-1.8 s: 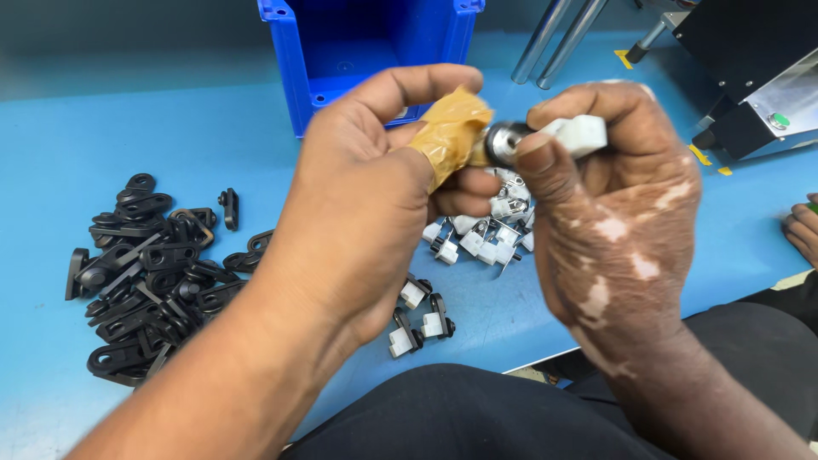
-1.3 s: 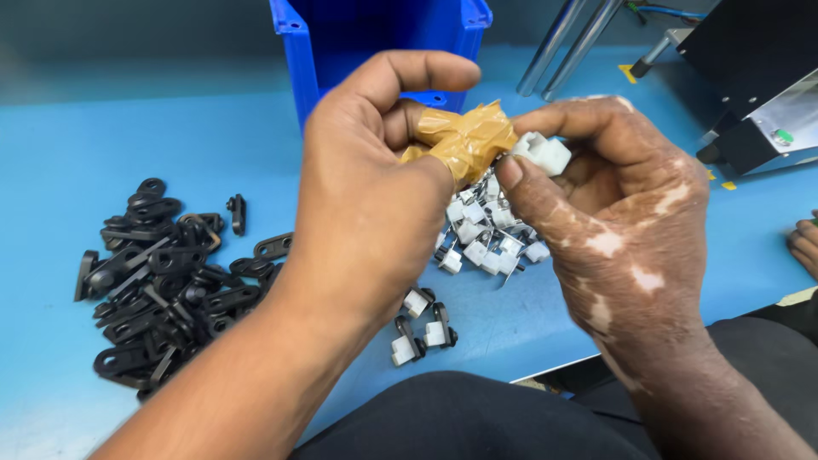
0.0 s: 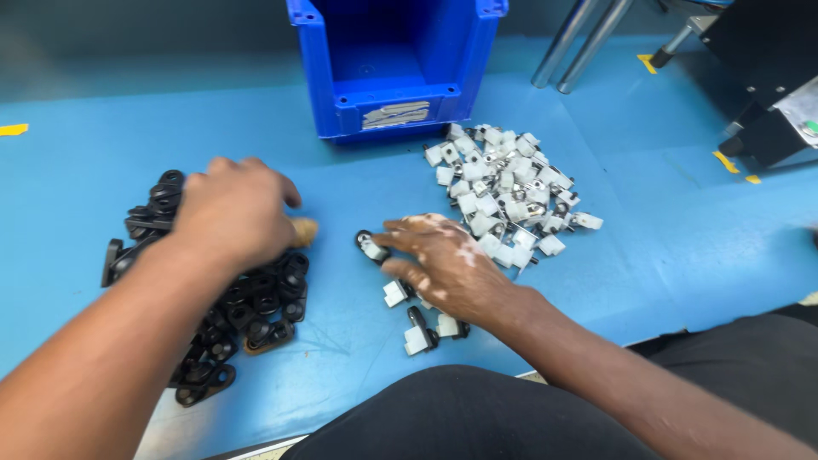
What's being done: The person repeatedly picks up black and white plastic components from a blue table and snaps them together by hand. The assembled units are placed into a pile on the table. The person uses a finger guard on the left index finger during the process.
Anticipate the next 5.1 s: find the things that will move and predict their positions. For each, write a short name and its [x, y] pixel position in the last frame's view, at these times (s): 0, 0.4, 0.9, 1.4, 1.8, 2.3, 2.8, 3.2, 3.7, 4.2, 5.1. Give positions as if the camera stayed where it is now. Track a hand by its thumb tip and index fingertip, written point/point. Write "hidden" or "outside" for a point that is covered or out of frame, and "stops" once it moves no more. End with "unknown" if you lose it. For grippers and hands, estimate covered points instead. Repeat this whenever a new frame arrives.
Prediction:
white plastic clip with metal bracket: [374, 249] [395, 233] stops
white plastic clip with metal bracket: hidden [447, 234] [467, 176] [488, 161] [501, 140] [520, 138] [580, 123] [615, 132] [561, 136] [535, 168] [474, 213]
black plastic link: hidden [311, 182] [422, 213] [448, 171] [488, 198] [483, 189] [515, 157] [512, 138] [508, 113] [540, 108] [472, 179]
left hand: [308, 235]/[292, 203] [325, 199]/[335, 173] [390, 203]/[412, 191] [406, 190]/[441, 186] [462, 166]/[476, 131] [477, 152]/[473, 135] [482, 140]/[490, 94] [521, 128]/[515, 77] [453, 132]/[480, 27] [493, 143]/[485, 91] [439, 211]/[436, 179]
right hand: [387, 256]/[384, 226] [456, 258]/[458, 228] [452, 188]/[475, 196] [485, 193]/[475, 146] [496, 161]/[493, 131] [489, 166]/[535, 121] [539, 145]/[607, 98] [538, 141]/[556, 133] [521, 155]/[536, 110] [497, 194]/[567, 139] [445, 248]/[490, 191]

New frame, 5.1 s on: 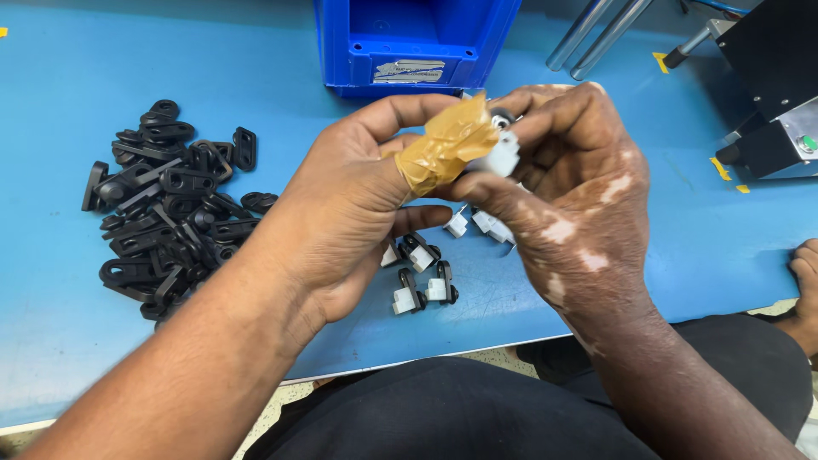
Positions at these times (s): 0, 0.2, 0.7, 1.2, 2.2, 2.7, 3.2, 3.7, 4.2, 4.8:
white plastic clip with metal bracket: [498, 153] [486, 162] [490, 163] [426, 151] hidden hidden hidden hidden hidden hidden
black plastic link: [498, 121] [491, 132] [478, 146] hidden hidden hidden hidden hidden hidden hidden
assembled black and white clip: [440, 286] [440, 286] [440, 286] [440, 286] [439, 242] hidden hidden hidden hidden hidden
assembled black and white clip: [421, 253] [421, 253] [421, 253] [421, 253] [421, 230] hidden hidden hidden hidden hidden
white plastic clip with metal bracket: hidden hidden hidden [455, 221] [455, 221] [455, 221] [457, 232] [459, 244] [453, 193] [504, 165]
black plastic link: hidden hidden hidden hidden hidden hidden hidden [317, 148] [437, 223] [443, 170]
left hand: [458, 154]/[457, 125] [450, 161]/[459, 111] [447, 153]/[451, 114] [456, 321]/[384, 207] [417, 269]/[422, 222] unknown
right hand: [466, 185]/[517, 134] [457, 190]/[515, 148] [469, 196]/[517, 153] [413, 168]/[412, 145] [491, 217]/[488, 197] [467, 236]/[464, 222] [436, 245]/[424, 211] [463, 235]/[462, 217] [463, 214]/[463, 168] [508, 172]/[489, 147]

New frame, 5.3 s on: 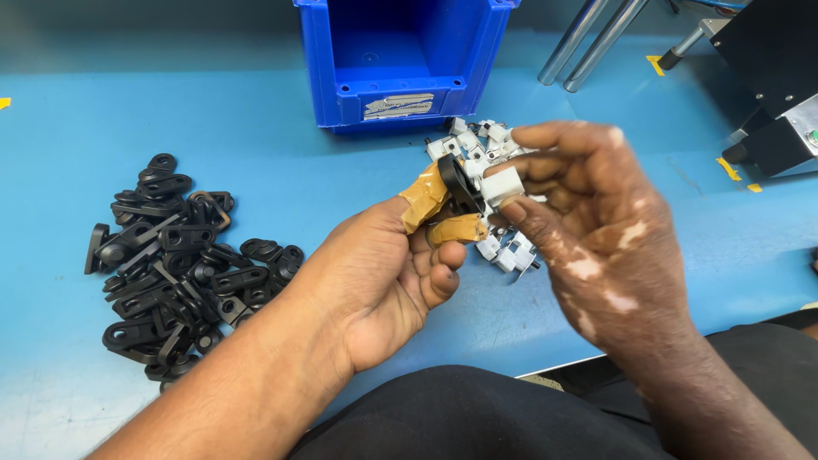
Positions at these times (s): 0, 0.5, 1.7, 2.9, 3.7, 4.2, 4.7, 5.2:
white plastic clip with metal bracket: [500, 187] [536, 136] [705, 106] [617, 156] [439, 309] [431, 325] stops
black plastic link: [460, 184] [507, 137] hidden [630, 101] [434, 297] [443, 315] stops
white plastic clip with metal bracket: [435, 211] [435, 211] [435, 211] [435, 211] [435, 211] [450, 205] [527, 226] [521, 182]
black plastic link: hidden hidden hidden hidden hidden hidden [339, 218] [471, 220]
black plastic link: hidden hidden hidden hidden hidden [314, 185] [295, 194] [270, 207]
left hand: [423, 198]/[457, 205] [497, 168]/[515, 122] [562, 123]/[556, 67] [523, 148]/[536, 59] [285, 198]/[301, 179] [338, 212]/[327, 182] [321, 239]/[352, 225] [439, 211]/[471, 190]
right hand: [514, 213]/[525, 157] [528, 167]/[529, 137] [637, 114]/[647, 108] [538, 220]/[658, 132] [412, 327]/[435, 285] [454, 217]/[447, 196] [540, 230]/[537, 206] [529, 213]/[535, 173]

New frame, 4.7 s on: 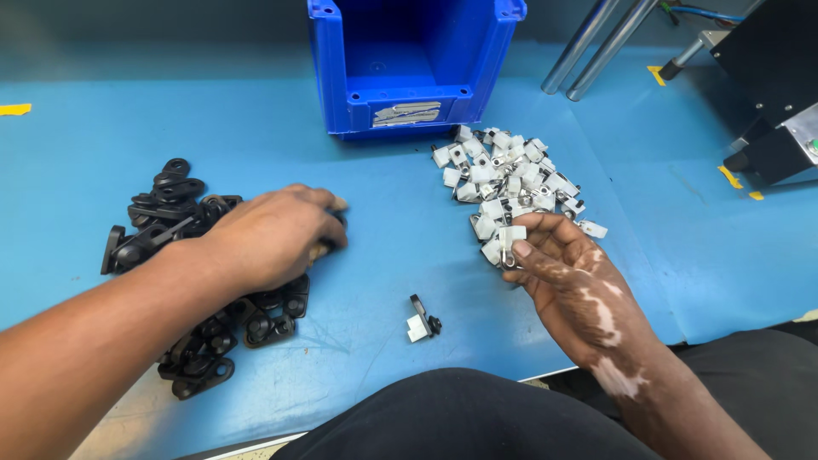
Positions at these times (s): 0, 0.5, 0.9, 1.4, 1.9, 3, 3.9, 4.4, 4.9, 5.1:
white plastic clip with metal bracket: [511, 239] [502, 202] [502, 209] [517, 172] [530, 143] [602, 107] [599, 142] [621, 138] [525, 185] [545, 207]
black plastic link: [335, 230] [455, 234] [443, 204] [502, 220] [507, 148] [558, 121] [530, 178] [530, 119] [514, 140] [563, 140]
black plastic link: [292, 212] [269, 224] stops
left hand: [317, 250]/[347, 237] [424, 227]/[455, 207] [429, 199]/[456, 207] [458, 198]/[492, 155] [462, 183]/[494, 99] [550, 165]/[580, 66] [487, 158]/[511, 80] [478, 131]/[477, 73] [489, 127]/[513, 30] [477, 202]/[501, 121]
right hand: [520, 244]/[519, 221] [504, 230]/[511, 193] [505, 228]/[505, 184] [514, 195]/[512, 155] [532, 177]/[553, 118] [602, 136]/[590, 83] [556, 171]/[644, 135] [536, 153]/[569, 144] [501, 219]/[556, 170] [496, 223]/[571, 167]

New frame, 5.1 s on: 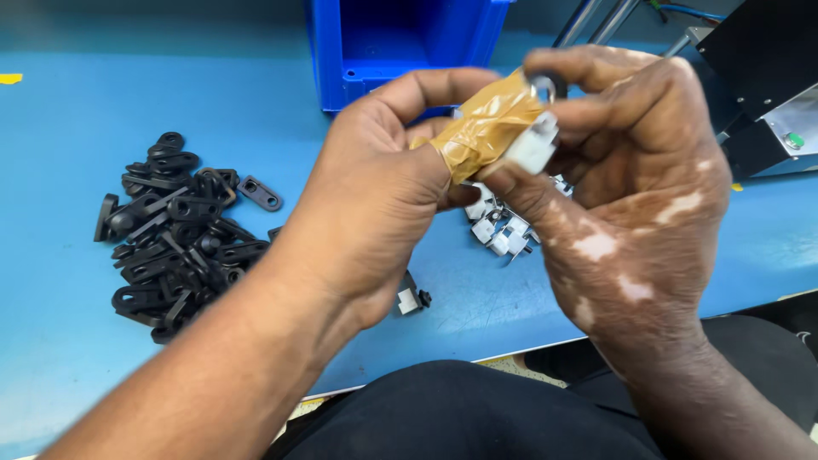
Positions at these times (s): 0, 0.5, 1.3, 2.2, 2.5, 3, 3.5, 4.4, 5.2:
white plastic clip with metal bracket: [529, 147] [531, 135] [435, 284] stops
black plastic link: [547, 89] [516, 126] [441, 275] stops
black plastic link: [261, 194] [261, 194] [320, 144] [417, 124] [420, 73] [474, 56] [471, 65] [471, 40] [511, 81]
white plastic clip with metal bracket: hidden hidden [428, 140] [460, 91] [463, 80] [491, 30] [508, 17] outside [581, 11]
left hand: [467, 152]/[490, 74] [411, 131]/[442, 135] [309, 158]/[321, 141] [374, 122]/[399, 111] [381, 90]/[421, 103] [429, 94]/[469, 25] [449, 72]/[468, 10] [429, 59]/[477, 28] [523, 46]/outside
right hand: [484, 160]/[553, 106] [514, 188]/[565, 149] [422, 182]/[427, 162] [470, 111]/[470, 74] [460, 100]/[462, 53] [497, 46]/[480, 17] [504, 55]/[515, 24] [540, 44]/outside [526, 48]/[576, 13]

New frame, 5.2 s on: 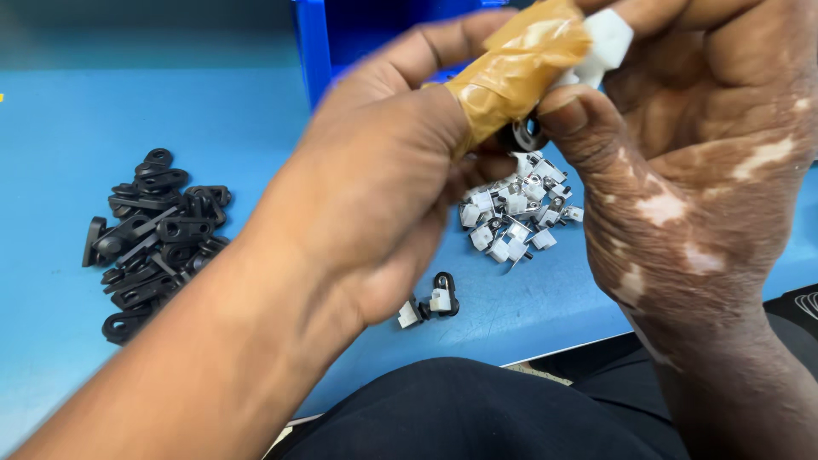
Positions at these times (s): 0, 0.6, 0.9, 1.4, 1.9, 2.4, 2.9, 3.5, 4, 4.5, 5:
black plastic link: [525, 130] [545, 99] [555, 82] [559, 89] [563, 96] [528, 102] [459, 223] [425, 274] stops
white plastic clip with metal bracket: [601, 45] [713, 49] [654, 77] [521, 132] [543, 138] [511, 142] [448, 228] [417, 280] stops
white plastic clip with metal bracket: hidden hidden hidden hidden hidden hidden hidden hidden [387, 172] [393, 208] [364, 209]
pile of black plastic links: [156, 243] [156, 243] [156, 243] [156, 243] [156, 243] [156, 243] [156, 243] [156, 243] [156, 257] [152, 267] [156, 279]
left hand: [530, 73]/[544, 20] [528, 98]/[552, 37] [468, 124]/[490, 47] [462, 128]/[482, 4] [483, 166]/[507, 74] [452, 138]/outside [320, 184]/[340, 145] [246, 265]/[264, 229] [283, 333]/[268, 242] [267, 306]/[265, 238] [268, 341]/[231, 236]
right hand: [537, 82]/[591, 41] [605, 94]/[637, 78] [588, 98]/[608, 82] [510, 159]/[568, 105] [495, 181]/[584, 125] [475, 182]/[548, 122] [431, 251]/[461, 220] [417, 152]/[440, 118] [369, 195]/[374, 142] [391, 228]/[392, 198] [359, 227]/[372, 201]

